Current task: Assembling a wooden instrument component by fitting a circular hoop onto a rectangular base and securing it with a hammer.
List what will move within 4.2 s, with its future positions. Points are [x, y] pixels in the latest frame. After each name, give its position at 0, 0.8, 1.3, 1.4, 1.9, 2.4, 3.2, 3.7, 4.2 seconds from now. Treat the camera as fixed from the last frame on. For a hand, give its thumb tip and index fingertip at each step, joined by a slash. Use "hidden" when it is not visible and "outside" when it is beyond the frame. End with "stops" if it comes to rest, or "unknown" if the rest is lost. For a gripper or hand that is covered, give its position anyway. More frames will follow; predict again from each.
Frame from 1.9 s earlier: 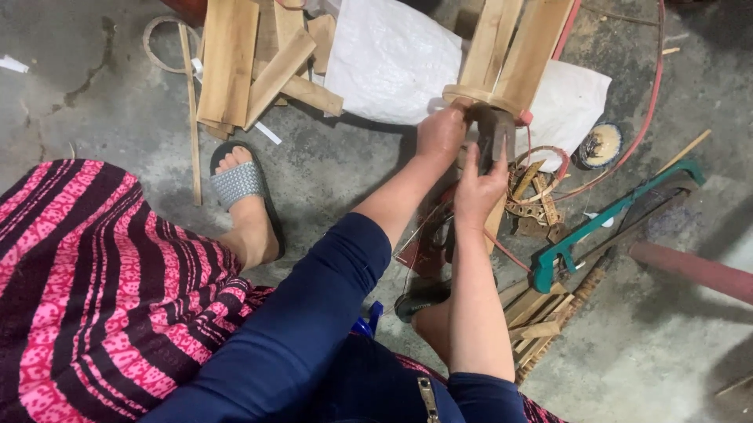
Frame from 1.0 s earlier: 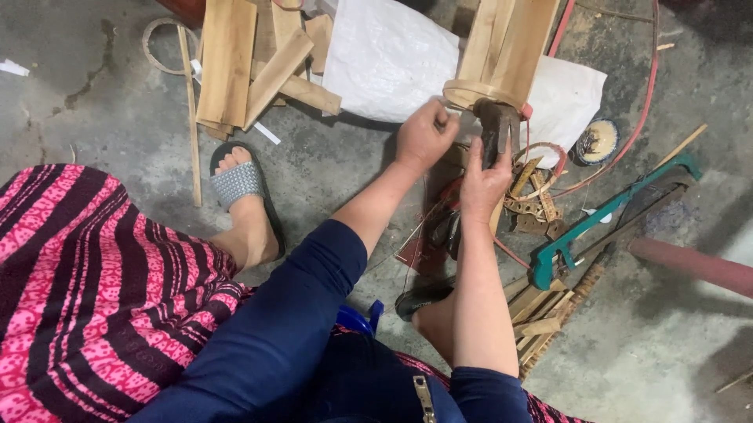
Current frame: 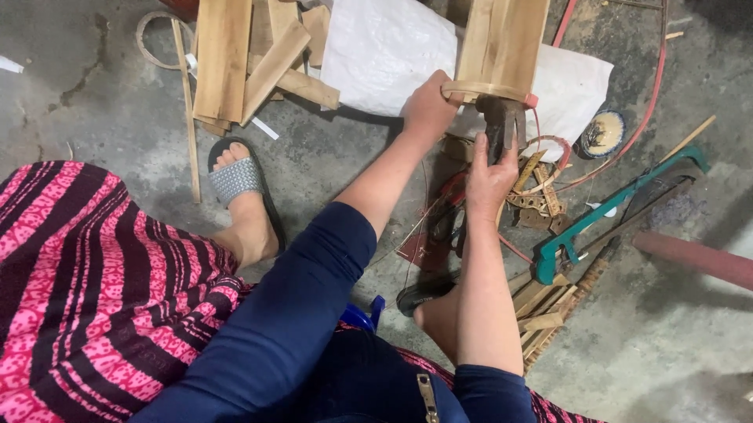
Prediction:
bamboo hoop with red tie: [487, 94] [488, 93] [493, 97] [493, 102] [491, 104] [498, 56] [668, 17] outside outside
wooden slat with dark streak: [485, 41] [484, 38] [490, 40] [494, 42] [493, 44] [476, 46] outside hidden outside
plain wooden slat: [522, 47] [524, 43] [527, 46] [528, 47] [529, 48] [521, 49] outside outside outside
claw hammer: [495, 135] [498, 139] [500, 142] [491, 144] [495, 148] [434, 224] [432, 252] stops
left hand: [452, 95]/[449, 98] [456, 93]/[448, 97] [457, 96]/[451, 97] [457, 99]/[451, 100] [465, 97]/[455, 96] [473, 81]/[465, 87] [608, 83]/[599, 99] outside outside
right hand: [483, 135]/[504, 122] [485, 138]/[508, 123] [484, 142]/[512, 129] [480, 140]/[500, 126] [481, 146]/[499, 135] [442, 184]/[459, 179] [669, 112]/[634, 105] outside outside

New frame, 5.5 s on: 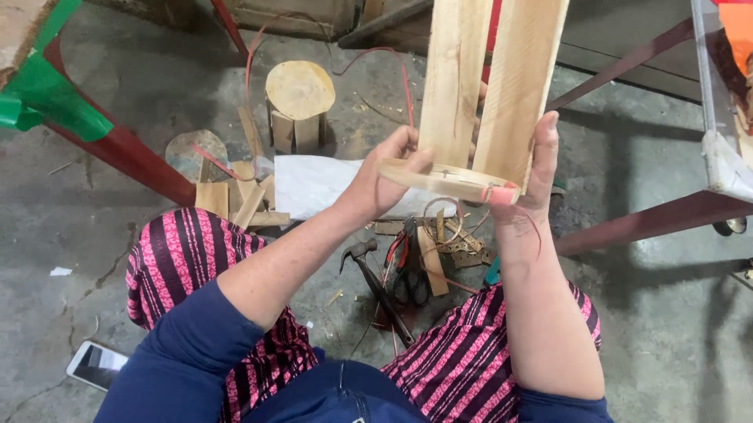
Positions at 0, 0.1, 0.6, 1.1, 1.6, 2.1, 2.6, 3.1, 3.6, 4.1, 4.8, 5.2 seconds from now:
bamboo hoop with red tie: [449, 184] [451, 174] [463, 187] [420, 232] [426, 230] [429, 230] [433, 236] [436, 226] [432, 175] [406, 127] [387, 239] [362, 258]
wooden slat with dark streak: [455, 76] [453, 76] [479, 78] [440, 115] [439, 106] [432, 109] [439, 118] [436, 102] [389, 63] [333, 63] [437, 127] [456, 185]
plain wooden slat: [519, 88] [515, 85] [535, 98] [490, 135] [500, 127] [492, 128] [493, 131] [489, 117] [442, 56] [383, 52] [454, 156] [452, 235]
left hand: [432, 151]/[429, 154] [436, 156]/[436, 137] [405, 184]/[442, 101] [426, 167]/[434, 157] [428, 162]/[433, 154] [434, 162]/[441, 147] [438, 168]/[442, 157] [436, 153]/[439, 145] [393, 115]/[390, 110] [349, 101]/[348, 96] [407, 176]/[424, 156] [414, 213]/[425, 213]
right hand: [552, 111]/[506, 80] [550, 105]/[511, 76] [544, 98]/[513, 70] [495, 121]/[487, 96] [512, 119]/[506, 96] [501, 114]/[493, 88] [503, 121]/[499, 96] [526, 112]/[507, 91] [507, 121]/[489, 109] [488, 133]/[483, 118] [499, 135]/[526, 97] [481, 181]/[477, 171]

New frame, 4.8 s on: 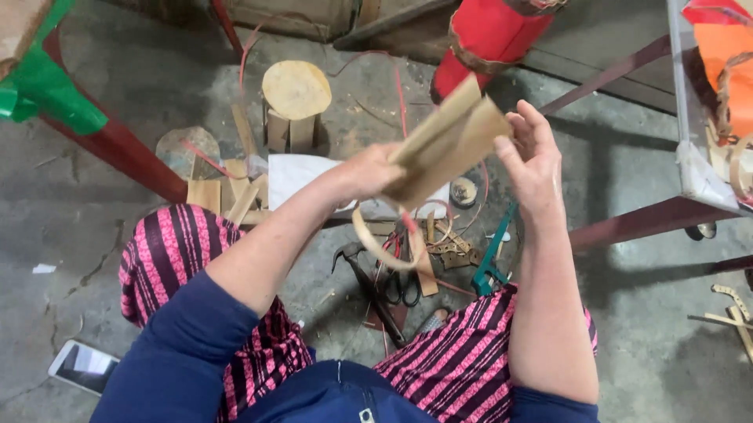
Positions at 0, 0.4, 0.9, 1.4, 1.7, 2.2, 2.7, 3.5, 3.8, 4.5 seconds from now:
bamboo hoop with red tie: [386, 235] [361, 253] [343, 246] [329, 168] [376, 108] [358, 124] [358, 122] [343, 158] [339, 171] [334, 181]
wooden slat with dark streak: [438, 127] [454, 184] [437, 166] [426, 129] [503, 97] [486, 111] [472, 112] [401, 146] [390, 164] [390, 179]
plain wooden slat: [453, 155] [449, 232] [436, 217] [429, 176] [465, 140] [452, 151] [449, 153] [389, 175] [382, 189] [374, 208]
left hand: [408, 174]/[424, 155] [413, 210]/[423, 210] [400, 191]/[412, 190] [313, 90]/[318, 63] [305, 103]/[352, 105] [318, 105]/[362, 107] [322, 100]/[363, 112] [324, 140]/[342, 152] [323, 151]/[340, 162] [321, 164]/[328, 179]
right hand: [496, 137]/[523, 101] [478, 180]/[475, 171] [467, 157]/[473, 167] [484, 136]/[483, 141] [557, 129]/[553, 134] [533, 147]/[542, 148] [516, 142]/[526, 147] [424, 152]/[437, 171] [412, 171]/[420, 183] [411, 197]/[414, 199]

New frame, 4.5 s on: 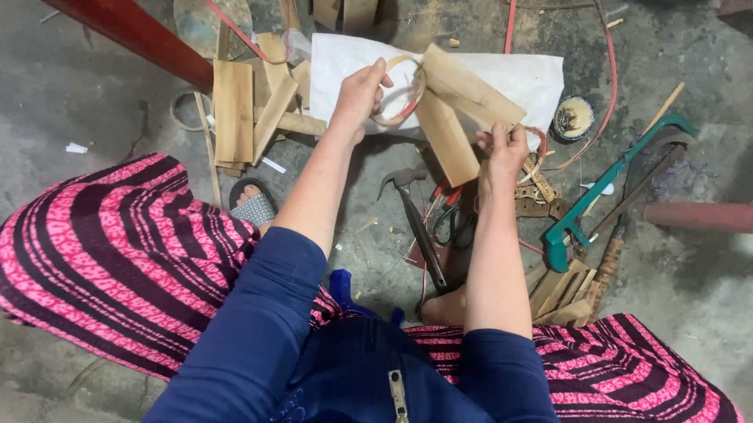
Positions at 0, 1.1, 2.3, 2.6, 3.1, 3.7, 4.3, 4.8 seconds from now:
bamboo hoop with red tie: [397, 90] [379, 110] [383, 117] [383, 119] [395, 111] [387, 107] [380, 99] [395, 121]
wooden slat with dark streak: [473, 90] [462, 125] [459, 112] [454, 109] [424, 172] [444, 186] [490, 131] [434, 102]
plain wooden slat: [446, 139] [390, 167] [382, 170] [384, 168] [378, 170] [383, 164] [418, 148] [443, 174]
left hand: [383, 62]/[388, 87] [372, 83]/[383, 87] [393, 105]/[395, 86] [387, 95]/[391, 86] [399, 103]/[406, 103] [393, 89]/[395, 99] [359, 64]/[380, 66] [374, 87]/[388, 91]
right hand: [497, 122]/[500, 126] [491, 155]/[495, 147] [506, 126]/[518, 112] [498, 133]/[514, 118] [432, 160]/[439, 137] [436, 201]/[462, 174] [505, 148]/[503, 138] [462, 112]/[461, 96]

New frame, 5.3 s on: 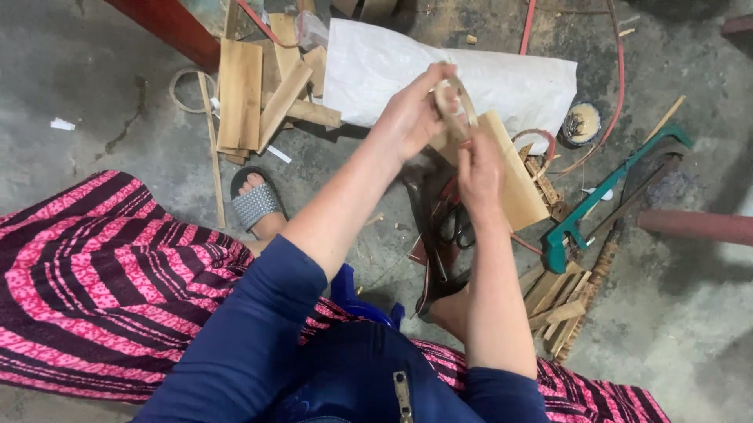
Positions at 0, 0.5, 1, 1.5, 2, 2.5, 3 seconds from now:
bamboo hoop with red tie: [456, 108] [543, 110] [528, 125] [529, 118] [477, 83] [473, 81] [470, 86]
wooden slat with dark streak: [442, 143] [430, 155] [421, 151] [443, 156] [454, 48] [454, 53] [452, 59]
plain wooden slat: [512, 174] [521, 194] [517, 193] [520, 182] [547, 103] [536, 100] [536, 99]
left hand: [438, 67]/[456, 76] [427, 145]/[431, 135] [413, 152]/[412, 146] [422, 161]/[423, 157] [439, 70]/[440, 63] stops
right hand: [466, 145]/[459, 135] [548, 147]/[544, 131] [548, 157]/[541, 141] [549, 148]/[543, 132] [509, 93]/[498, 84] [501, 86]/[491, 78] [498, 92]/[487, 83]

